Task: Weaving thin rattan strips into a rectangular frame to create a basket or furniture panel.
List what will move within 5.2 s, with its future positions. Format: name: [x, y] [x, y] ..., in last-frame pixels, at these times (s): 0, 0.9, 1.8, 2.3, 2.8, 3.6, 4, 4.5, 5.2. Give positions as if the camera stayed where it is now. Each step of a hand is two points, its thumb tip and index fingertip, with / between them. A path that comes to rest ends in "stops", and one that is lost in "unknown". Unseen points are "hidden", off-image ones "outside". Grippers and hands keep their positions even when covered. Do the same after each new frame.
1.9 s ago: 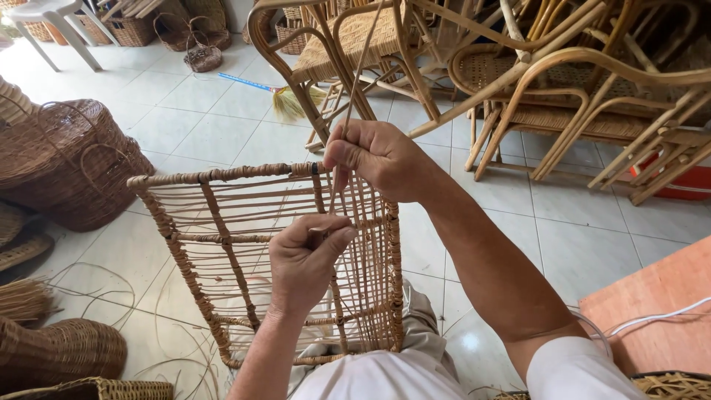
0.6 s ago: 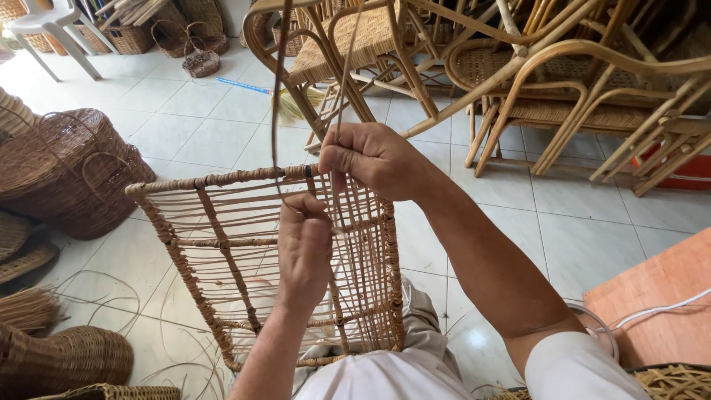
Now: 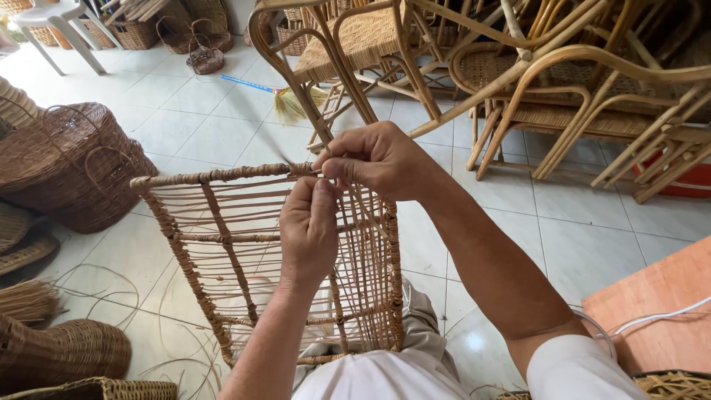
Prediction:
long thin rattan strip: [324, 144] [342, 142] [411, 161] [407, 323] [440, 389] [349, 176] [356, 164] [374, 160] [366, 152]
left hand: [321, 177]/[343, 194] [330, 234]/[328, 234] [335, 216]/[334, 214] stops
right hand: [325, 166]/[317, 167] [319, 162]/[318, 166] [373, 176]/[370, 172] [347, 189]/[342, 187] [343, 205]/[342, 199] [335, 177]/[344, 172] [336, 171]/[349, 181] [336, 172]/[327, 158] [323, 160]/[327, 161]

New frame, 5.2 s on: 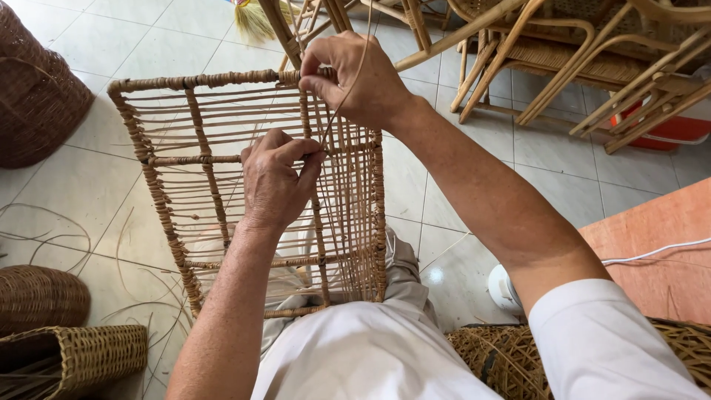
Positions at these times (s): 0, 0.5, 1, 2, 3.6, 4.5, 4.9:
long thin rattan strip: [355, 76] [357, 65] [360, 69] [366, 77] [368, 41] [322, 115] [326, 225]
right hand: [305, 82]/[310, 83] [298, 63]/[295, 49] [306, 77]/[294, 75] [341, 191]/[305, 76] [322, 158]/[338, 154] outside [336, 263]/[360, 253]

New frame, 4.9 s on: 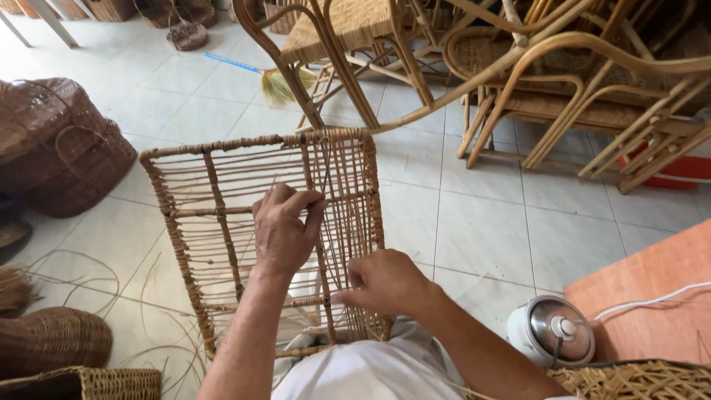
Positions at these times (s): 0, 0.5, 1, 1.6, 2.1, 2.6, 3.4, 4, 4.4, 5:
long thin rattan strip: [333, 267] outside [415, 286] [353, 334] [339, 259] [350, 250] [328, 167] [331, 197] [335, 181] [345, 162]
left hand: [321, 200]/[320, 198] [322, 199]/[319, 198] [324, 198]/[319, 195] [327, 199]/[323, 198] [329, 197]/[322, 198] [333, 210]/[331, 200] [336, 216]/[330, 206] [331, 199]/[324, 203] [327, 209]/[326, 202] [331, 213]/[330, 198]
right hand: [342, 304]/[365, 294] [372, 353]/[388, 350] outside [331, 275]/[327, 259] [367, 237]/[358, 275] [374, 254]/[377, 290] [353, 225]/[356, 269] [329, 208]/[325, 192] [343, 196]/[342, 200] [355, 211]/[354, 213]

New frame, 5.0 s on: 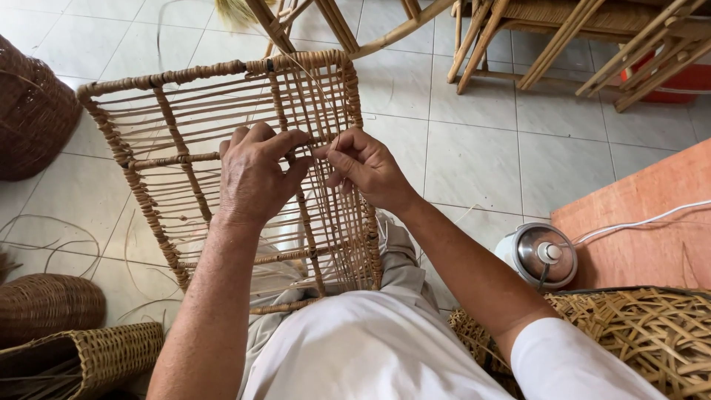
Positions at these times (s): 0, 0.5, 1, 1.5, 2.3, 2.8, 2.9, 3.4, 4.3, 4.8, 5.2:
rectangular woven rattan frame: [247, 198] [244, 203] [237, 205] [240, 200] [243, 207] [239, 207] [240, 207] [243, 208] [231, 222] [235, 225] [213, 227]
long thin rattan strip: [317, 94] [305, 94] [287, 65] [353, 77] [294, 104] [296, 103] [296, 106] [295, 102] [281, 34] [256, 41] [270, 59]
left hand: [308, 158]/[304, 140] [301, 163]/[307, 145] [308, 157]/[302, 145] [311, 157]/[303, 147] [317, 148]/[306, 149] [317, 147]/[308, 149] [319, 147]/[308, 149] [316, 145]/[309, 141] [286, 65]/[277, 80] [260, 62]/[256, 79] [258, 52]/[254, 77]
right hand: [334, 153]/[333, 155] [323, 150]/[327, 159] [295, 90]/[303, 93] [342, 157]/[339, 167] [273, 56]/[283, 64] [271, 56]/[279, 59] [272, 55]/[279, 60] [270, 43]/[278, 58] [304, 68]/[283, 60] [334, 86]/[324, 77] [340, 70]/[323, 56]

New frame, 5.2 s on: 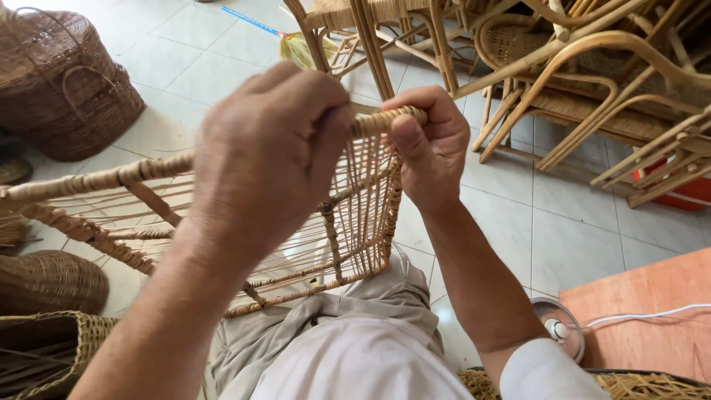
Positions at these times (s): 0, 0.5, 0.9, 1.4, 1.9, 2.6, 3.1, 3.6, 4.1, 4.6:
rectangular woven rattan frame: [267, 233] [294, 217] [266, 228] [270, 225] [273, 234] [274, 247] [271, 233] [288, 207] [271, 211] [272, 213]
long thin rattan strip: [351, 106] [347, 111] [325, 100] [326, 132] [299, 108] [296, 143] [305, 98] [310, 114] [327, 77] [326, 86]
left hand: [343, 98]/[335, 117] [344, 130]/[338, 140] [326, 129]/[322, 133] [314, 102]/[312, 105] [311, 153]/[308, 160] [330, 217]/[330, 217] [320, 120]/[304, 130] [324, 156]/[319, 174] [329, 96]/[319, 110] [327, 102]/[322, 116]
right hand: [405, 124]/[390, 109] [399, 148]/[401, 131] [365, 148]/[336, 124] [367, 144]/[333, 102] [358, 169]/[333, 132] [385, 216]/[390, 182] [349, 156]/[334, 121] [352, 124]/[338, 78] [357, 172]/[391, 74] [333, 177]/[393, 84]

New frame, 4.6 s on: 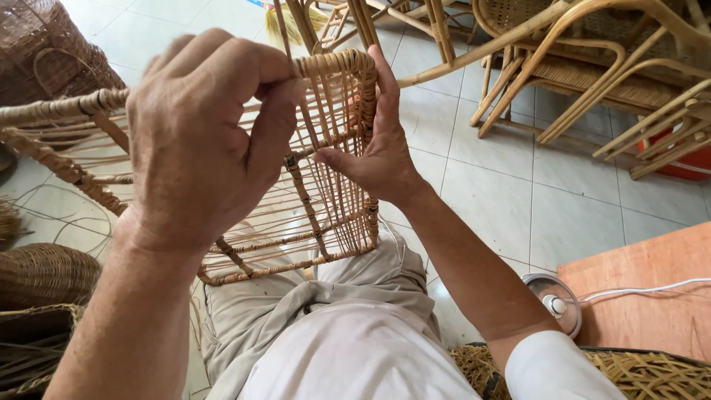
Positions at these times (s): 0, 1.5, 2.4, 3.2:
long thin rattan strip: [289, 53] [464, 144] [407, 230] [427, 250]
left hand: [292, 72]/[286, 89] [386, 142]/[384, 131] [322, 161]/[318, 144] [310, 166]/[318, 148]
right hand: [312, 159]/[372, 52] [332, 163]/[331, 158] [348, 193]/[345, 185] [341, 210]/[338, 210]

